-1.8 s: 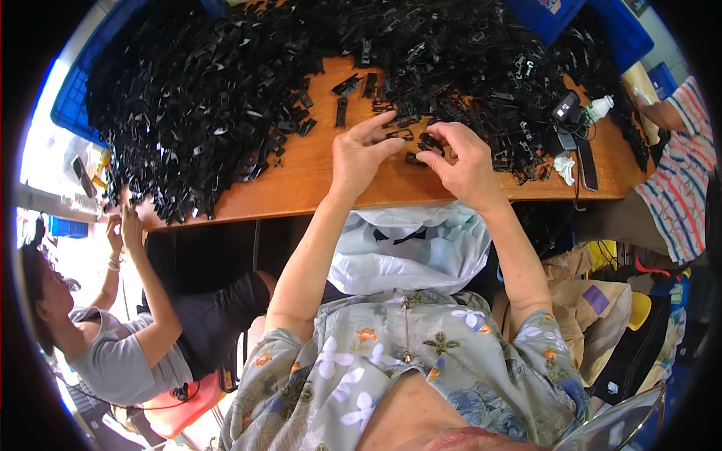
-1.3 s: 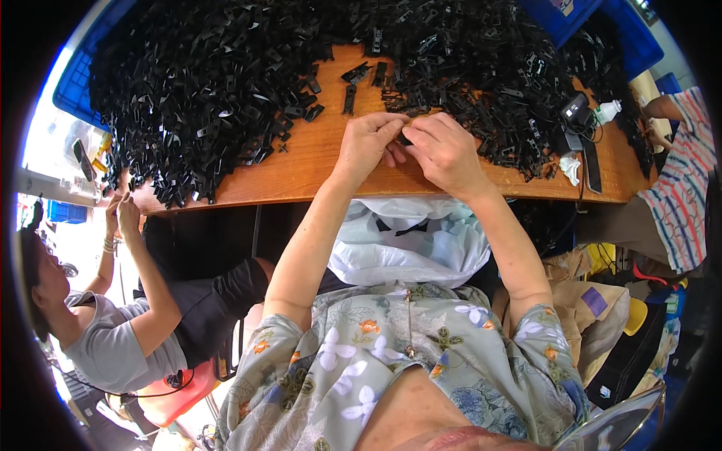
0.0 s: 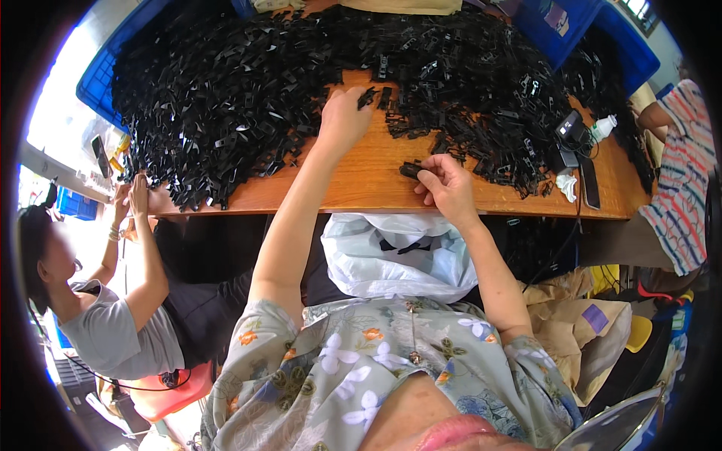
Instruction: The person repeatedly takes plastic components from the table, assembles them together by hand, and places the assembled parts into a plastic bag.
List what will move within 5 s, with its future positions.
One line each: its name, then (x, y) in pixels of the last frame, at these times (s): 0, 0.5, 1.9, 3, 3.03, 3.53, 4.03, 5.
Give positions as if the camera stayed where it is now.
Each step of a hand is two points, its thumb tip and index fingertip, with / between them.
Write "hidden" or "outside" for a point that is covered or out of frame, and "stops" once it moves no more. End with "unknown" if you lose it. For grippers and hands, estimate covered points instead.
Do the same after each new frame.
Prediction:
black plastic buckle frame: (413, 171) (420, 199) (414, 231) hidden hidden hidden hidden hidden
black plastic insert: (413, 170) (421, 199) (414, 231) hidden hidden hidden hidden hidden
black plastic cover plate: (381, 150) (415, 191) (409, 225) hidden hidden hidden hidden hidden
black plastic buckle frame: (423, 165) (423, 165) (423, 165) (390, 154) (390, 155) (388, 151) (394, 152) (394, 160)
left hand: (368, 109)/(358, 105) (400, 183)/(397, 191) (402, 221)/(400, 223) (394, 157)/(387, 148) (394, 156)/(387, 148) (389, 152)/(384, 146) (387, 150)/(387, 142) (385, 151)/(391, 145)
right hand: (419, 175)/(421, 167) (433, 199)/(437, 194) (423, 217)/(428, 226) (426, 93)/(439, 88) (428, 93)/(439, 88) (461, 99)/(457, 94) (455, 96)/(456, 95) (407, 162)/(400, 156)

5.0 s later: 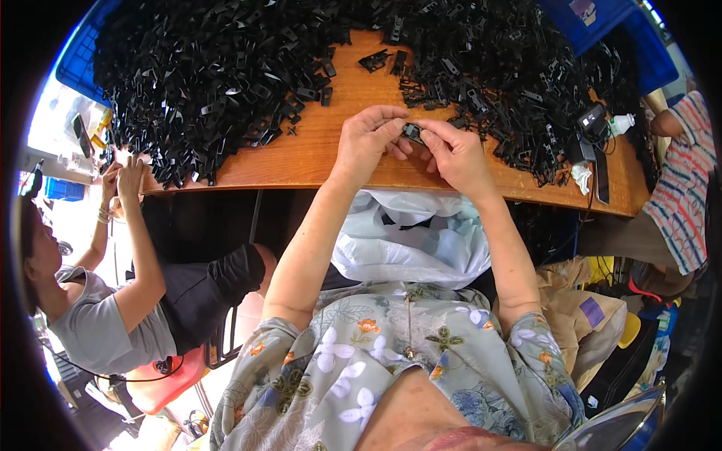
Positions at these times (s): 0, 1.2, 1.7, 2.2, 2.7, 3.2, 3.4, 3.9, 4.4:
black plastic buckle frame: (411, 132) (425, 138) (421, 167) (418, 201) (417, 228) hidden hidden hidden hidden
black plastic insert: (414, 133) (426, 138) (422, 167) (418, 201) (416, 228) hidden hidden hidden hidden
black plastic cover plate: (373, 60) (386, 74) (417, 165) (413, 198) (416, 228) hidden hidden hidden hidden
black plastic buckle frame: hidden hidden (458, 123) (458, 123) (455, 122) (440, 141) (443, 138) (440, 125) (434, 128)
left hand: (399, 121)/(406, 115) (378, 81)/(375, 77) (408, 161)/(409, 165) (416, 200)/(413, 204) (421, 234)/(428, 214) (431, 152)/(438, 126) (429, 147)/(431, 124) (430, 135)/(425, 131) (424, 138)/(421, 137)
right hand: (423, 135)/(415, 127) (437, 141)/(432, 131) (436, 167)/(433, 160) (427, 208)/(430, 212) (460, 132)/(459, 123) (445, 150)/(452, 139) (450, 150)/(457, 139) (448, 142)/(456, 135) (482, 74)/(477, 65)

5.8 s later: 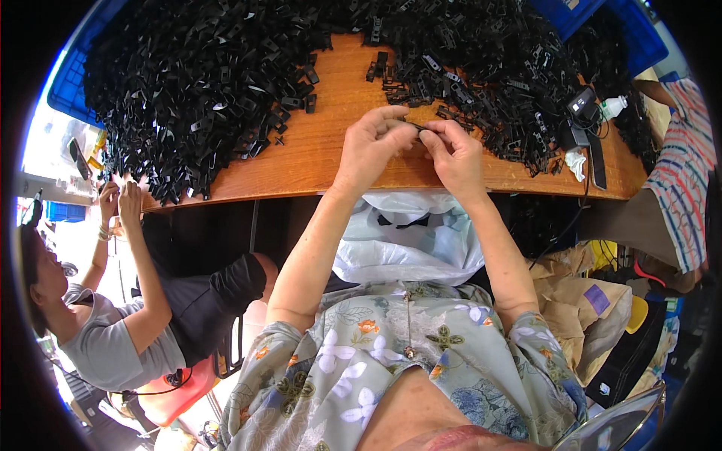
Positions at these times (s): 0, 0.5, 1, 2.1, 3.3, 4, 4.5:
black plastic buckle frame: (415, 131) (423, 138) (413, 140) (414, 187) hidden hidden hidden
black plastic insert: (420, 132) (424, 138) (413, 140) (412, 185) hidden hidden hidden
black plastic cover plate: (380, 64) (380, 64) hidden (404, 185) hidden hidden hidden
black plastic buckle frame: hidden hidden hidden hidden (431, 129) (395, 122) (396, 120)
left hand: (407, 131)/(405, 115) (404, 108)/(403, 94) (386, 59)/(377, 44) (405, 190)/(399, 155) (419, 237)/(422, 227) (391, 119)/(388, 115) (384, 117)/(387, 114)
right hand: (424, 134)/(423, 129) (430, 143)/(430, 134) (422, 144)/(423, 136) (421, 190)/(428, 186) (430, 140)/(443, 128) (441, 88)/(451, 86) (450, 104)/(451, 100)

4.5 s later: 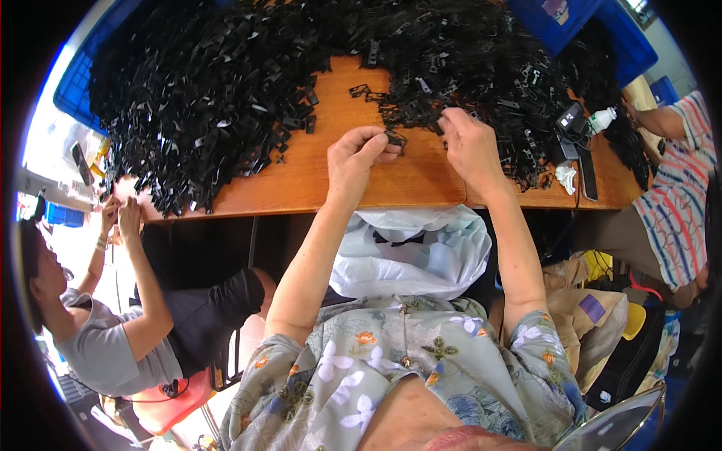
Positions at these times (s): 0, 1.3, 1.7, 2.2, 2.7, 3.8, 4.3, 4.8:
black plastic buckle frame: (394, 140) (420, 156) (417, 150) (421, 157) (409, 167) (408, 209) (412, 231) hidden
black plastic insert: hidden (422, 156) (418, 150) (422, 157) (410, 167) (409, 209) (412, 231) hidden
black plastic cover plate: hidden hidden hidden (387, 136) (403, 164) (399, 206) (410, 231) hidden
black plastic buckle frame: hidden hidden hidden hidden hidden hidden (448, 146) (413, 152)
left hand: (382, 136)/(385, 133) (379, 74)/(370, 65) (372, 77)/(368, 55) (381, 140)/(382, 120) (389, 177)/(395, 156) (396, 210)/(393, 166) (407, 229)/(415, 212) (408, 157)/(412, 146)
right hand: (445, 124)/(445, 120) (426, 155)/(428, 150) (422, 157)/(420, 146) (433, 155)/(430, 147) (423, 164)/(422, 159) (417, 213)/(424, 225) (435, 150)/(451, 144) (417, 149)/(419, 157)

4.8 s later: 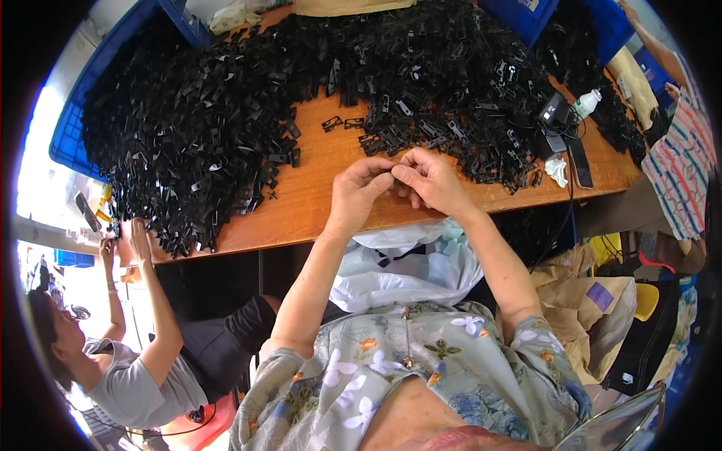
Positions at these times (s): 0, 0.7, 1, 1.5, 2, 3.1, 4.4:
black plastic buckle frame: (395, 171) (383, 165) (385, 162) (390, 169) (387, 170) (405, 174) (392, 193)
black plastic insert: hidden (429, 124) (411, 157) (393, 168) (390, 170) (406, 174) (393, 192)
left hand: (391, 177)/(394, 166) (375, 165)/(373, 152) (374, 163)/(372, 150) (382, 168)/(381, 155) (383, 168)/(381, 156) (396, 179)/(390, 160) (376, 193)/(377, 184)
right hand: (398, 169)/(402, 175) (422, 132)/(422, 116) (411, 169)/(407, 147) (398, 178)/(398, 166) (402, 184)/(394, 156) (416, 173)/(413, 162) (405, 188)/(403, 181)

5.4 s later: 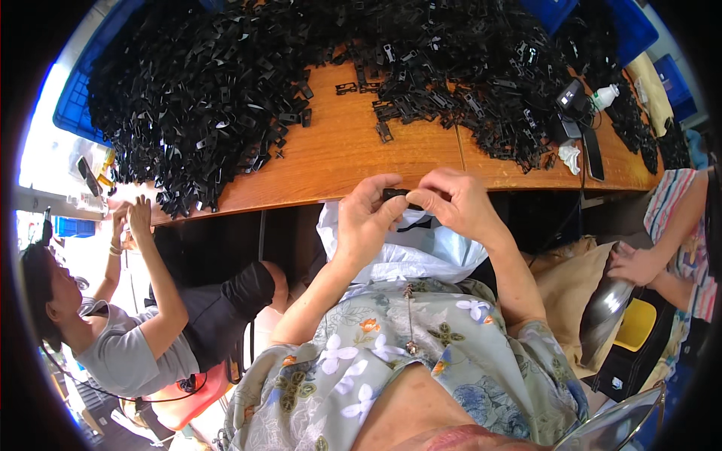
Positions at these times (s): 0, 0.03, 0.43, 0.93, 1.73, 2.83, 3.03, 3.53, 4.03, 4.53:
black plastic buckle frame: (397, 196) (398, 197) (399, 196) (382, 170) (404, 194) hidden hidden hidden hidden hidden
black plastic insert: (398, 196) (399, 197) (400, 196) (382, 170) (404, 194) hidden hidden hidden hidden hidden
black plastic cover plate: (394, 195) (394, 196) (394, 193) (380, 170) (403, 194) hidden hidden hidden hidden hidden
black plastic buckle frame: hidden hidden hidden hidden (427, 140) (401, 135) stops
left hand: (402, 198)/(397, 181) (404, 199)/(399, 182) (389, 187)/(394, 173) (356, 167)/(363, 154) (383, 181)/(392, 177) (391, 130)/(394, 138) stops
right hand: (411, 197)/(421, 194) (410, 200)/(419, 199) (402, 186)/(400, 198) (385, 134)/(402, 135) (426, 146)/(434, 137) (445, 63)/(447, 65) (433, 75)/(433, 68) (451, 77)/(448, 68) (435, 84)/(434, 80) (451, 72)/(445, 63)

